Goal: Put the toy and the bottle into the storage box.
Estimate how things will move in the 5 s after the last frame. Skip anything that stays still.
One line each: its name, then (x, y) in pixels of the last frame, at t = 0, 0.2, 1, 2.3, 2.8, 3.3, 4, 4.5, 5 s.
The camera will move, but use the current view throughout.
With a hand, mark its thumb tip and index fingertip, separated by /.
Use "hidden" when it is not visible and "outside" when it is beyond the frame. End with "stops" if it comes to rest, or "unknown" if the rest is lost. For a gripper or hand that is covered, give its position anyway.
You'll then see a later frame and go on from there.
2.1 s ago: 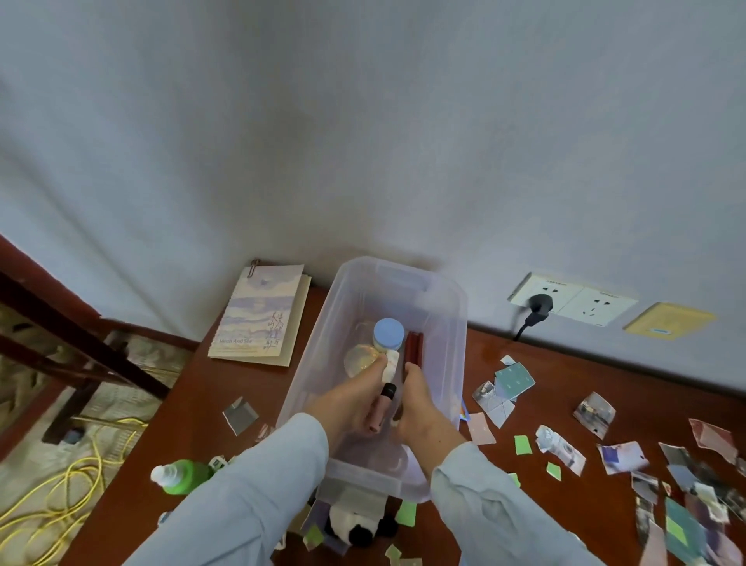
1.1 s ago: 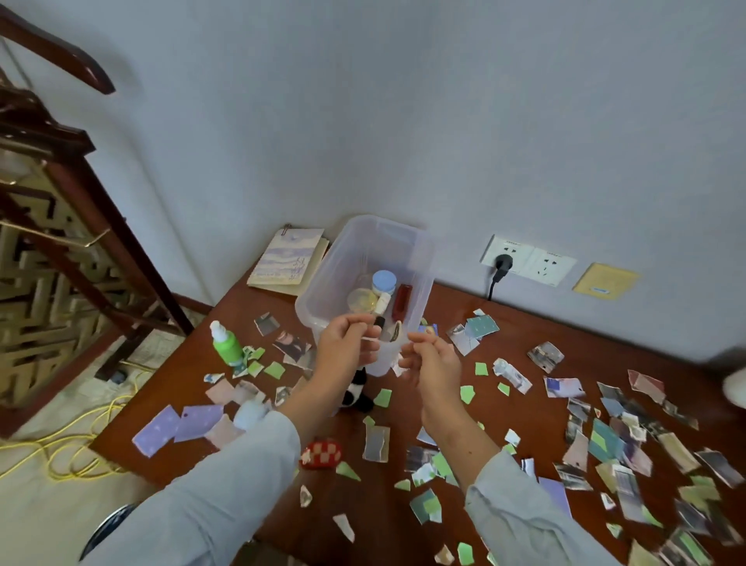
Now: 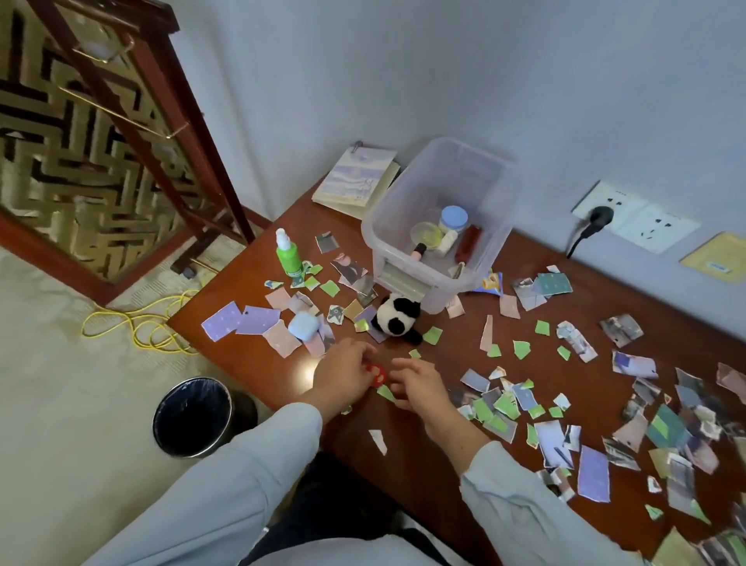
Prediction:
red checkered pouch: (375, 373) (375, 376) (365, 316) (431, 201) (416, 238) (405, 267) stops
panda plush toy: (399, 317) (399, 317) (393, 314) (451, 226) (428, 277) (432, 269) stops
left hand: (372, 368)/(378, 353) (374, 366)/(374, 354) (364, 305)/(364, 305) (432, 216)/(445, 213) (438, 225)/(417, 257) (409, 198)/(424, 189) (277, 257)/(287, 251) (289, 261)/(276, 239) (294, 253)/(286, 237)
right hand: (401, 374)/(390, 363) (396, 359)/(395, 348) (384, 300)/(404, 306) (457, 206)/(463, 192) (422, 259)/(430, 255) (439, 216)/(434, 199) (312, 282)/(305, 269) (297, 328)/(304, 306) (297, 323)/(306, 310)

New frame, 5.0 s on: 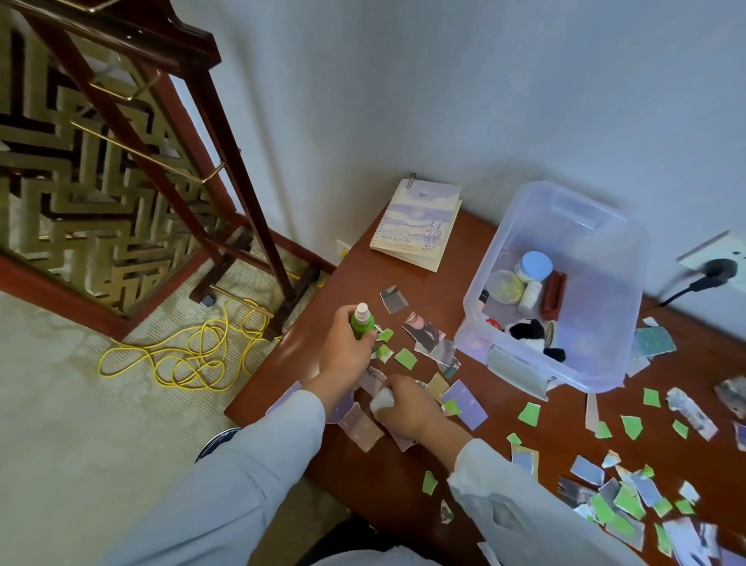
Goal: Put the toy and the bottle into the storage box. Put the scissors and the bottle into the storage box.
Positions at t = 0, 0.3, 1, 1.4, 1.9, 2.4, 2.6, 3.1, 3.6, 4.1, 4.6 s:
green spray bottle: (362, 321) (363, 281) (533, 249) (511, 268) (510, 268) (499, 282) stops
pale blue earbud case: (382, 401) (406, 334) (564, 296) (529, 301) (521, 304) stops
blue and orange packet: (604, 345) (604, 345) (604, 345) (604, 345) (604, 345) (604, 345) (604, 345) (604, 345) (589, 337) (619, 363) (735, 503)
left hand: (371, 329)/(359, 307) (378, 282)/(360, 272) (553, 258)/(544, 241) (535, 277)/(522, 269) (539, 270)/(538, 250) (700, 329)/(726, 313) outside (649, 395)/(652, 371) (600, 370)/(603, 334) (614, 380)/(615, 344) (740, 528)/(713, 480)
right hand: (378, 408)/(383, 388) (400, 326)/(400, 324) (582, 297)/(572, 280) (557, 278)/(535, 285) (578, 279)/(562, 274) (745, 388)/(741, 364) outside outside/(739, 424) (694, 415)/(682, 400) (704, 421)/(689, 405) outside

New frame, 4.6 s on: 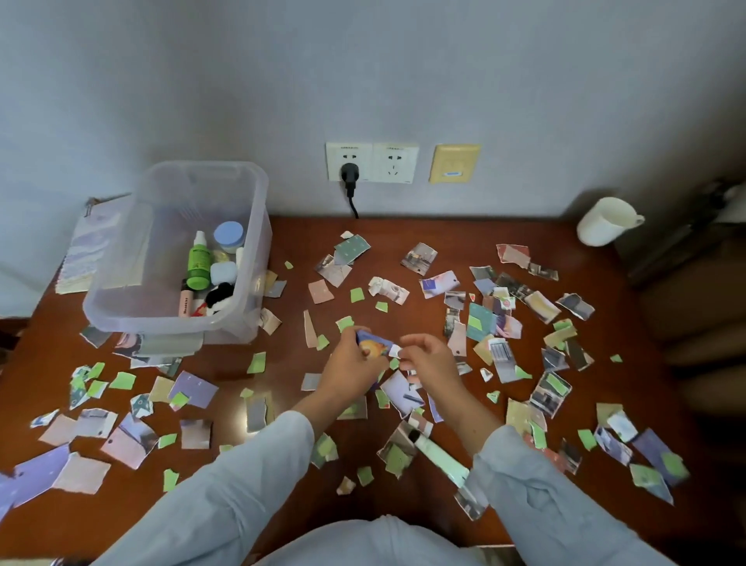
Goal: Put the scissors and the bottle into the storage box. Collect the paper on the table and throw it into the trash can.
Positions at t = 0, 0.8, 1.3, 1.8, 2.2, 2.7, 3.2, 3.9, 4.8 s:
blue and orange packet: (373, 345) (404, 437) (400, 433) (374, 378) (282, 310) (142, 241) hidden hidden (175, 289)
pale green cream tube: (441, 459) (432, 450) (424, 448) (417, 377) (347, 303) (213, 257) (194, 300) hidden hidden
left hand: (387, 361)/(372, 336) (424, 459)/(406, 431) (421, 447)/(401, 424) (400, 380)/(379, 369) (296, 294)/(302, 327) (144, 225)/(127, 219) (170, 253)/(170, 260) (117, 314)/(132, 299) (189, 504)/(192, 491)
right hand: (406, 351)/(399, 343) (426, 457)/(435, 432) (431, 458)/(432, 441) (419, 389)/(410, 388) (347, 308)/(341, 328) (209, 253)/(194, 252) (196, 287)/(206, 280) (213, 312)/(195, 301) (228, 503)/(220, 493)

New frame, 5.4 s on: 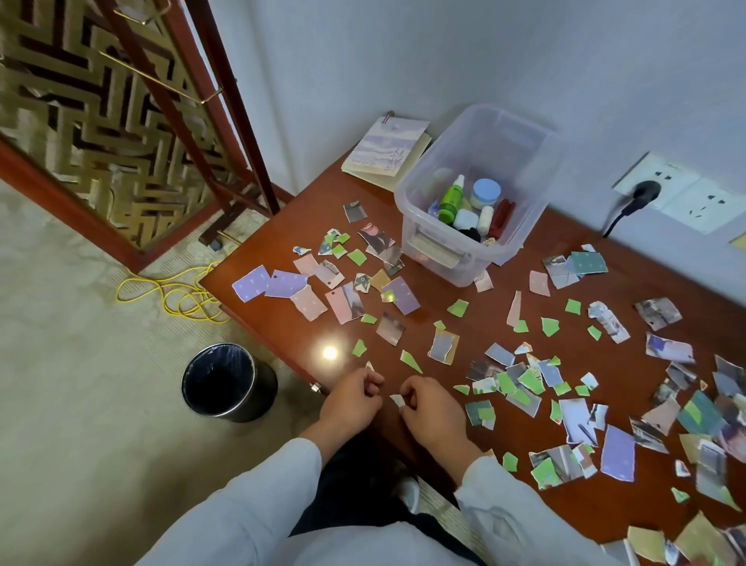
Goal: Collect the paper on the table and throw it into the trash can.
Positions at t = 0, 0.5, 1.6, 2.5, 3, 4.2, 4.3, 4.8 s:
bunch of green, tan and pink paper scraps: (369, 369) (369, 366) (358, 349) (367, 336) (369, 316) (356, 282) (351, 282) (360, 278)
bunch of white, purple and printed paper scraps: (397, 401) (401, 374) (407, 356) (393, 330) (390, 325) (396, 297) (399, 302) (390, 290)
left hand: (377, 398)/(382, 383) (375, 369)/(370, 358) (351, 336)/(360, 338) (365, 324)/(363, 329) (363, 309)/(365, 306) (363, 278)/(367, 275) (355, 274)/(364, 270) (370, 283)/(364, 267)
right hand: (402, 402)/(399, 391) (397, 389)/(399, 377) (404, 354)/(407, 349) (399, 337)/(400, 332) (388, 322)/(408, 322) (402, 304)/(392, 288) (402, 302)/(396, 293) (381, 290)/(397, 289)

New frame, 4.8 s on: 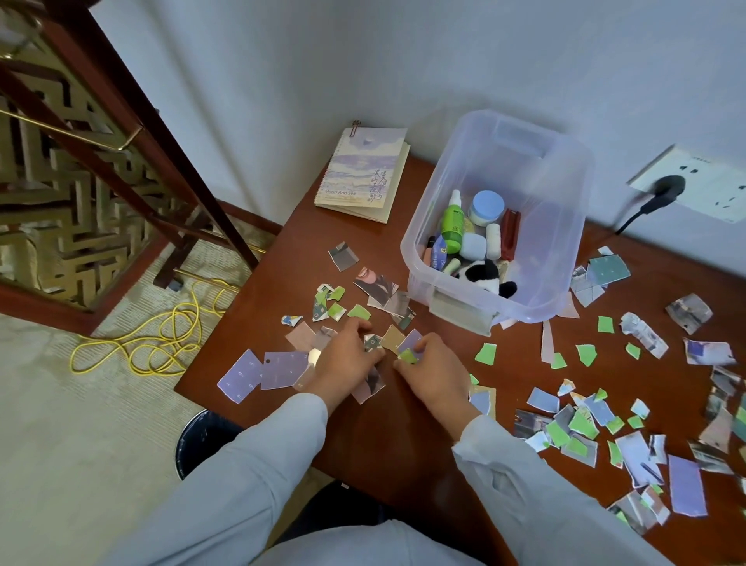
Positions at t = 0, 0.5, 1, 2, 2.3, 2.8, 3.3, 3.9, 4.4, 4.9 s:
bunch of green, tan and pink paper scraps: (371, 343) (368, 345) (387, 340) (376, 369) (356, 404) (323, 405) (322, 386) (327, 390) (334, 396) (343, 391)
bunch of white, purple and printed paper scraps: (409, 354) (411, 344) (417, 351) (431, 367) (427, 385) (390, 388) (362, 377) stops
left hand: (384, 348)/(372, 328) (373, 335)/(368, 342) (375, 331)/(382, 332) (370, 366)/(370, 360) (346, 409)/(359, 376) (312, 389)/(317, 388) (314, 393)/(330, 366) (311, 385)/(327, 370) (329, 382)/(328, 379) (339, 388)/(342, 379)
right hand: (399, 355)/(416, 349) (410, 353)/(413, 364) (430, 346)/(426, 347) (422, 373)/(416, 369) (415, 395)/(397, 382) (374, 403)/(376, 400) (347, 389)/(371, 367) (349, 390)/(371, 377) (356, 399)/(365, 372) (359, 394)/(371, 372)

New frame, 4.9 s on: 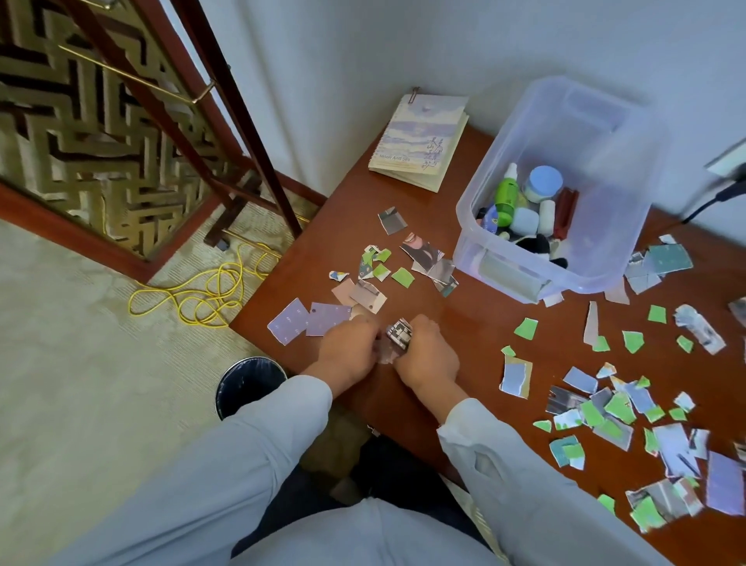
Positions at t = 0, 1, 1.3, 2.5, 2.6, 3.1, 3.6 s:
bunch of green, tan and pink paper scraps: (381, 347) (169, 360) (207, 386) hidden hidden hidden hidden
bunch of white, purple and printed paper scraps: (399, 335) (187, 342) (218, 369) hidden hidden hidden hidden
purple dotted paper piece: (289, 321) (289, 321) (289, 321) (289, 321) (289, 321) (289, 321) (303, 314)
left hand: (378, 343)/(380, 336) (158, 353)/(162, 357) (198, 382)/(204, 386) (200, 386)/(207, 377) (189, 380)/(196, 370) (212, 333)/(222, 323) (307, 326)/(307, 309)
right hand: (396, 350)/(410, 331) (182, 351)/(174, 350) (216, 374)/(207, 375) (222, 380)/(223, 371) (213, 376)/(211, 365) (242, 336)/(239, 327) (334, 325)/(336, 311)

